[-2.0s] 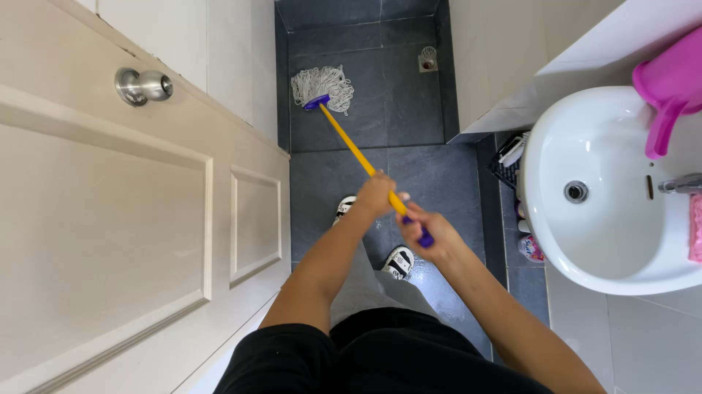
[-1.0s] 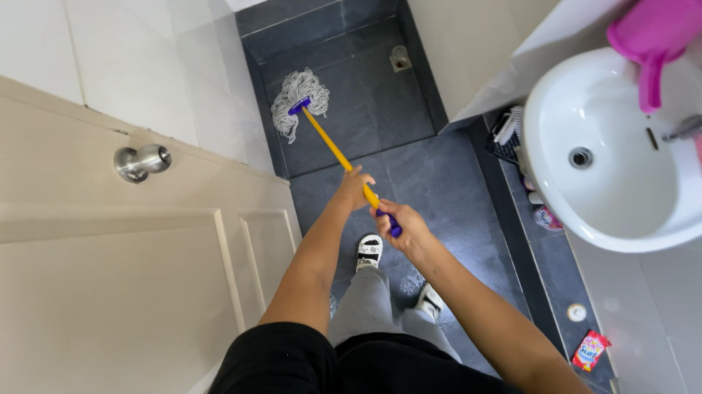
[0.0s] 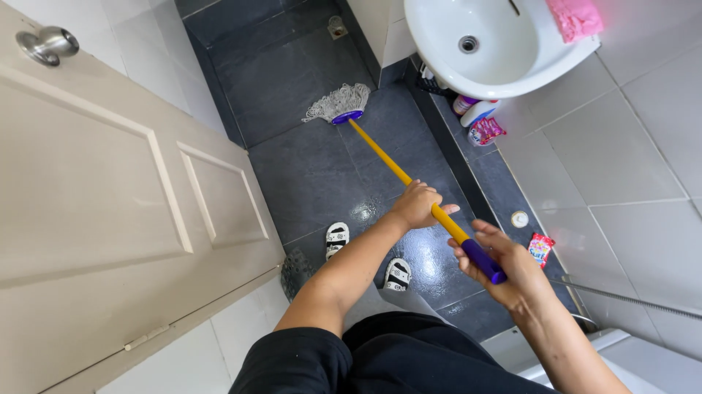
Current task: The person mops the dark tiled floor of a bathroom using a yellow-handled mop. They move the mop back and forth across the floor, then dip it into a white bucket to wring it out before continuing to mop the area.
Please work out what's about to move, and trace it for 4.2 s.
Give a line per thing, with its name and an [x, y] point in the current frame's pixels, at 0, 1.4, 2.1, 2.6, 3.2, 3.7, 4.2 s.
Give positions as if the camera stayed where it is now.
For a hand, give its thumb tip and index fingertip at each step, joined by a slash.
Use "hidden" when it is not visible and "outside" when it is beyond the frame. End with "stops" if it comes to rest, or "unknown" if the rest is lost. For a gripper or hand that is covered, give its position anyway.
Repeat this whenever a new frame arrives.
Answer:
yellow-handled string mop: [384, 156] [298, 171] [420, 158] [473, 141] [515, 234] [476, 176] [502, 230]
left hand: [456, 208]/[432, 212] [355, 180]/[346, 192] [488, 201]/[466, 208] [499, 217]/[485, 216] [561, 313]/[541, 307] [476, 237]/[482, 216] [509, 279]/[509, 271]
right hand: [478, 238]/[469, 227] [373, 202]/[381, 224] [557, 239]/[553, 272] [557, 272]/[543, 288] outside [532, 274]/[527, 291] outside

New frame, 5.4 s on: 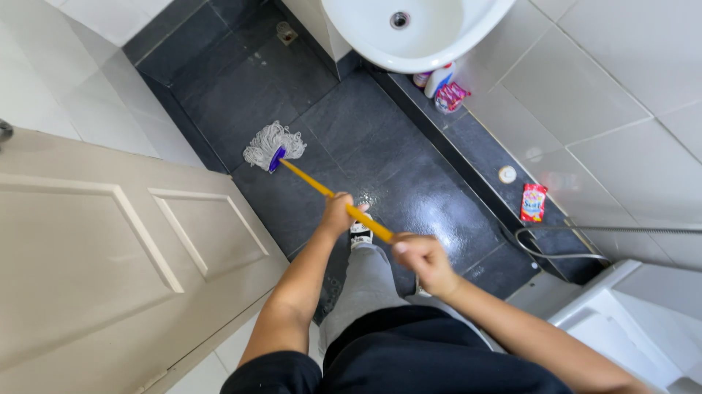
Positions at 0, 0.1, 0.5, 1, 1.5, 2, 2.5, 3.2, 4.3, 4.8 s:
yellow-handled string mop: [316, 184] [334, 179] [455, 197] [435, 140] [555, 222] [574, 256] [478, 164] [507, 193] outside outside
left hand: [367, 208]/[349, 210] [392, 205]/[375, 209] [520, 250]/[500, 251] [452, 194]/[446, 175] [603, 297]/[603, 284] [633, 335]/[610, 326] [487, 227]/[484, 226] [509, 245]/[490, 239] outside outside
right hand: [400, 245]/[408, 265] [443, 243]/[448, 270] [693, 370]/[661, 391] [507, 233]/[502, 249] outside outside [579, 303]/[563, 315] [605, 325]/[593, 347] outside outside

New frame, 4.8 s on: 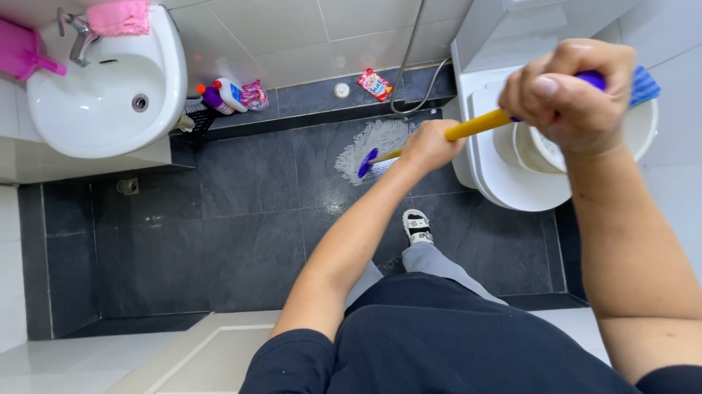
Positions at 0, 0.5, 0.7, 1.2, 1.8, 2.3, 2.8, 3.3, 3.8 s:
yellow-handled string mop: [395, 154] [310, 202] [312, 207] [475, 160] [554, 124] [422, 164] [317, 189] [340, 196] [241, 230]
left hand: [467, 134]/[463, 136] [358, 179]/[348, 184] [355, 186]/[342, 199] [517, 156]/[497, 168] [587, 145]/[561, 159] [476, 164]/[461, 178] [369, 198]/[358, 198] [403, 178]/[397, 190] [301, 217]/[293, 216]
right hand: [549, 82]/[565, 104] [372, 159]/[399, 164] [390, 177]/[418, 182] [690, 124]/outside outside [614, 194]/[626, 202] [421, 233]/[439, 238] [471, 205]/[486, 210] [271, 241]/[292, 234]

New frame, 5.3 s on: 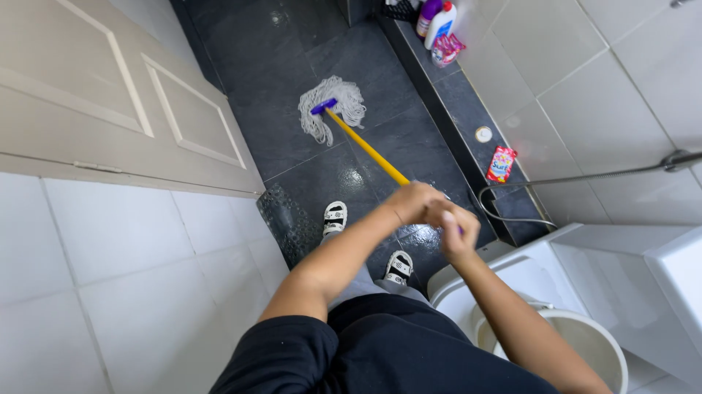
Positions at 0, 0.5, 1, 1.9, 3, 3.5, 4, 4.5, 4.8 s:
yellow-handled string mop: [371, 151] [358, 142] [319, 122] [333, 143] [257, 101] [303, 117] [288, 117] [366, 118] [349, 124]
left hand: [443, 219]/[439, 207] [460, 196]/[442, 201] [411, 148]/[408, 158] [434, 184]/[427, 187] [336, 120]/[323, 132] [391, 134]/[383, 147] [365, 134]/[352, 145] [461, 123]/[448, 136] [446, 127]/[433, 145]
right hand: [447, 212]/[434, 214] [472, 205]/[464, 221] [406, 149]/[404, 163] [444, 188]/[442, 198] [313, 114]/[316, 131] [400, 132]/[402, 139] [354, 134]/[367, 148] [479, 101]/[477, 117] [474, 117]/[478, 123]

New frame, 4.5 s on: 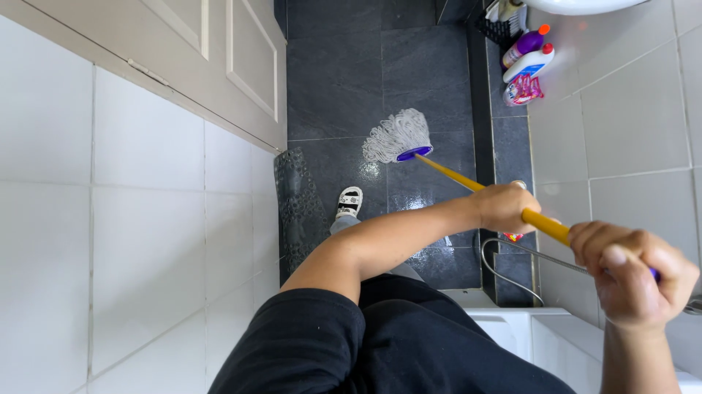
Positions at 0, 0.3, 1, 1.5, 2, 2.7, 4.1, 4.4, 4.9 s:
yellow-handled string mop: [455, 176] [434, 173] [357, 126] [430, 157] [390, 92] [449, 103] [549, 346] [542, 330] [543, 243]
left hand: [546, 223]/[522, 225] [528, 218]/[502, 226] [414, 167]/[394, 173] [500, 218]/[473, 221] [418, 153]/[410, 149] [492, 191]/[470, 189] outside outside [513, 282]/[501, 275]
right hand: [618, 255]/[606, 268] [605, 269]/[601, 273] [428, 196]/[433, 211] [551, 272]/[546, 278] [439, 172]/[439, 188] [546, 239]/[526, 245] outside outside outside

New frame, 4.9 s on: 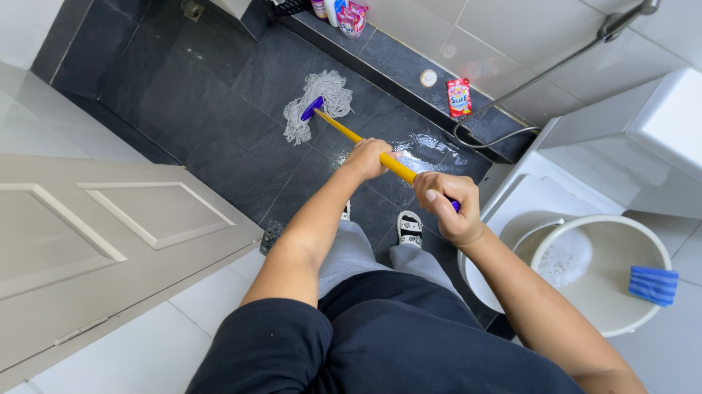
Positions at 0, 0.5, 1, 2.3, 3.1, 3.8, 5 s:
yellow-handled string mop: [343, 130] [488, 154] [452, 138] [483, 192] [481, 200] [294, 113] [234, 172]
left hand: [399, 156]/[389, 161] [563, 184]/[544, 174] [526, 116]/[520, 120] [560, 207]/[526, 209] [548, 206]/[540, 206] [321, 113]/[313, 110] [286, 214]/[290, 210]
right hand: [432, 196]/[440, 212] outside outside/[676, 104] [695, 249]/[680, 275] outside [301, 79]/[323, 101] [285, 168]/[283, 179]

